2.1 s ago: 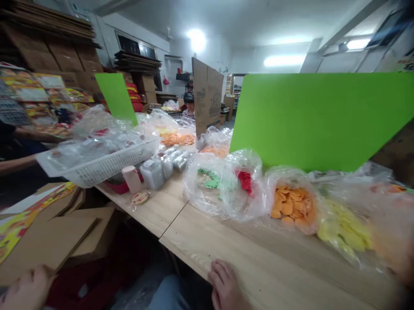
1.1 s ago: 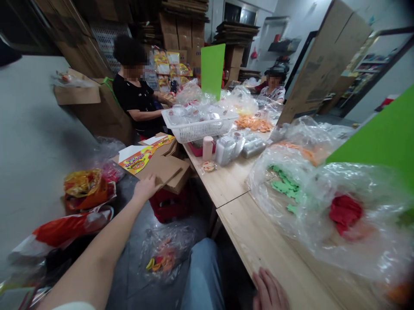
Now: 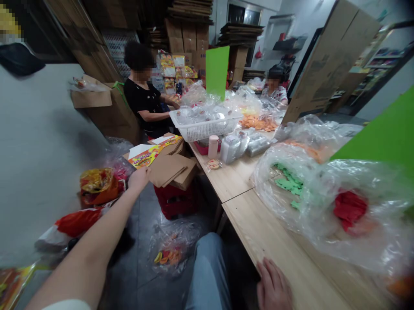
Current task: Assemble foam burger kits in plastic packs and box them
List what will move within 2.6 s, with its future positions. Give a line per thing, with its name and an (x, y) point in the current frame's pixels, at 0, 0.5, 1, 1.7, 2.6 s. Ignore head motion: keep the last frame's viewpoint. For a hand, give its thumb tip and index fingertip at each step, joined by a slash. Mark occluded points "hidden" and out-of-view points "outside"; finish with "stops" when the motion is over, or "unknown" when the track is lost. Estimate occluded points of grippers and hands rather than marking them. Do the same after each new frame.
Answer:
printed cardboard burger kit box: (154, 160) (151, 161) (137, 162) (148, 171) (164, 206)
left hand: (153, 171)/(149, 172) (157, 184)/(154, 181) (126, 184)/(122, 183) (152, 197)/(148, 197) (154, 247)/(153, 237)
right hand: (262, 279)/(258, 264) (262, 280)/(259, 264) (262, 279)/(258, 264) (190, 248)/(189, 248) (186, 218)/(189, 213)

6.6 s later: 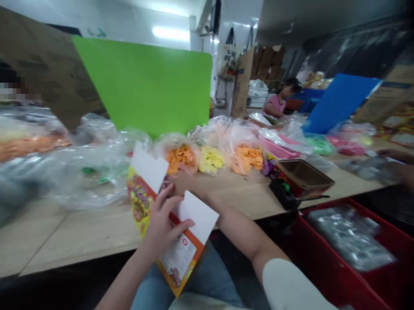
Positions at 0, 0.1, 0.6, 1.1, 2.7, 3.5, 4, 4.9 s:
printed cardboard burger kit box: (169, 222) (163, 224) (146, 197) (129, 218) (144, 206) (144, 202) (154, 198) (156, 207)
left hand: (189, 219)/(182, 201) (184, 224)/(177, 209) (137, 240)/(140, 229) (34, 188)/(53, 170) (119, 225)/(123, 193) (102, 218)/(105, 202) (172, 229)/(161, 208) (156, 238)/(148, 220)
right hand: (169, 172)/(154, 181) (169, 172)/(158, 183) (186, 169)/(182, 169) (149, 164)/(140, 172) (165, 179)/(160, 173) (159, 192)/(156, 186) (171, 186)/(173, 179) (157, 189)/(158, 176)

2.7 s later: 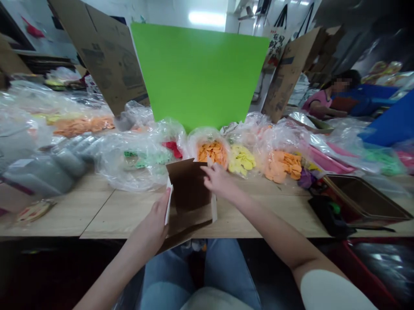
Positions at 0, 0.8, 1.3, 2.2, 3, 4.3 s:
printed cardboard burger kit box: (190, 202) (186, 197) (193, 193) (194, 202) (204, 205) (216, 191)
left hand: (168, 218)/(174, 187) (153, 208)/(154, 191) (210, 229)/(200, 206) (194, 234)/(187, 215) (175, 220)/(173, 212) (206, 223)/(208, 210)
right hand: (208, 177)/(202, 170) (198, 189)/(195, 181) (209, 183)/(210, 177) (194, 183)/(195, 170) (199, 175)/(198, 174) (237, 167)/(235, 164)

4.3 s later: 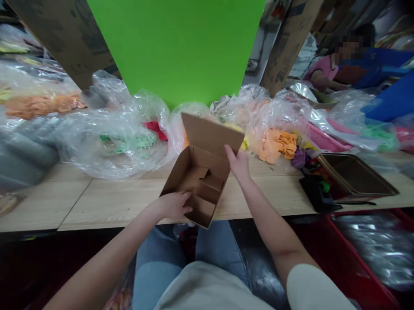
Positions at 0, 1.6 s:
printed cardboard burger kit box: (202, 177) (210, 176)
left hand: (191, 210)/(194, 196) (200, 192)/(204, 181)
right hand: (224, 149)/(223, 146) (206, 197)/(206, 184)

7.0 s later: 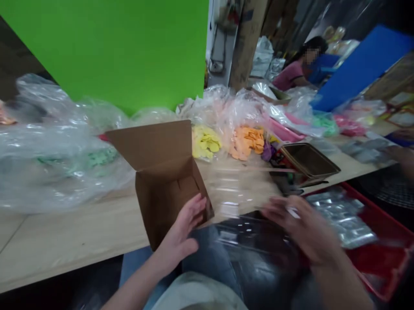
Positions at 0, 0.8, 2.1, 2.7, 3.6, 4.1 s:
printed cardboard burger kit box: (167, 188) (168, 182) (196, 187) (179, 187) (176, 184) (179, 194)
clear plastic insert tray: (236, 207) (179, 194) (189, 211) (177, 210) (176, 207) (175, 211)
left hand: (204, 234)/(200, 195) (159, 205)/(155, 190) (170, 219)/(172, 211) (176, 237)/(181, 215) (162, 258)/(158, 250) (162, 244)/(170, 237)
right hand: (300, 207)/(295, 208) (201, 171)/(198, 157) (185, 190)/(182, 186) (189, 197)/(181, 183) (191, 201)/(190, 198) (187, 221)/(186, 219)

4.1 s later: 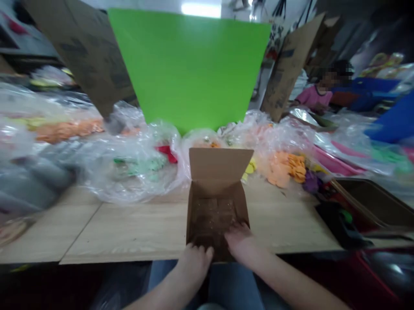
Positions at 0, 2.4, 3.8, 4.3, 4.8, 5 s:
printed cardboard burger kit box: (218, 209) outside (54, 119) stops
clear plastic insert tray: (215, 226) outside (72, 139) (72, 139) (72, 139) hidden
stack of clear plastic clamshell packs: (23, 188) (23, 188) (15, 178) outside outside (143, 229)
left hand: (202, 258)/(208, 252) outside (28, 178)/outside (6, 167)/outside (27, 213)/outside (134, 255)/(126, 246)
right hand: (228, 239)/(226, 238) (213, 177)/(212, 170) (212, 177)/(211, 171) (213, 177)/(213, 172) (196, 187)/(196, 180) (164, 212)/(162, 206)

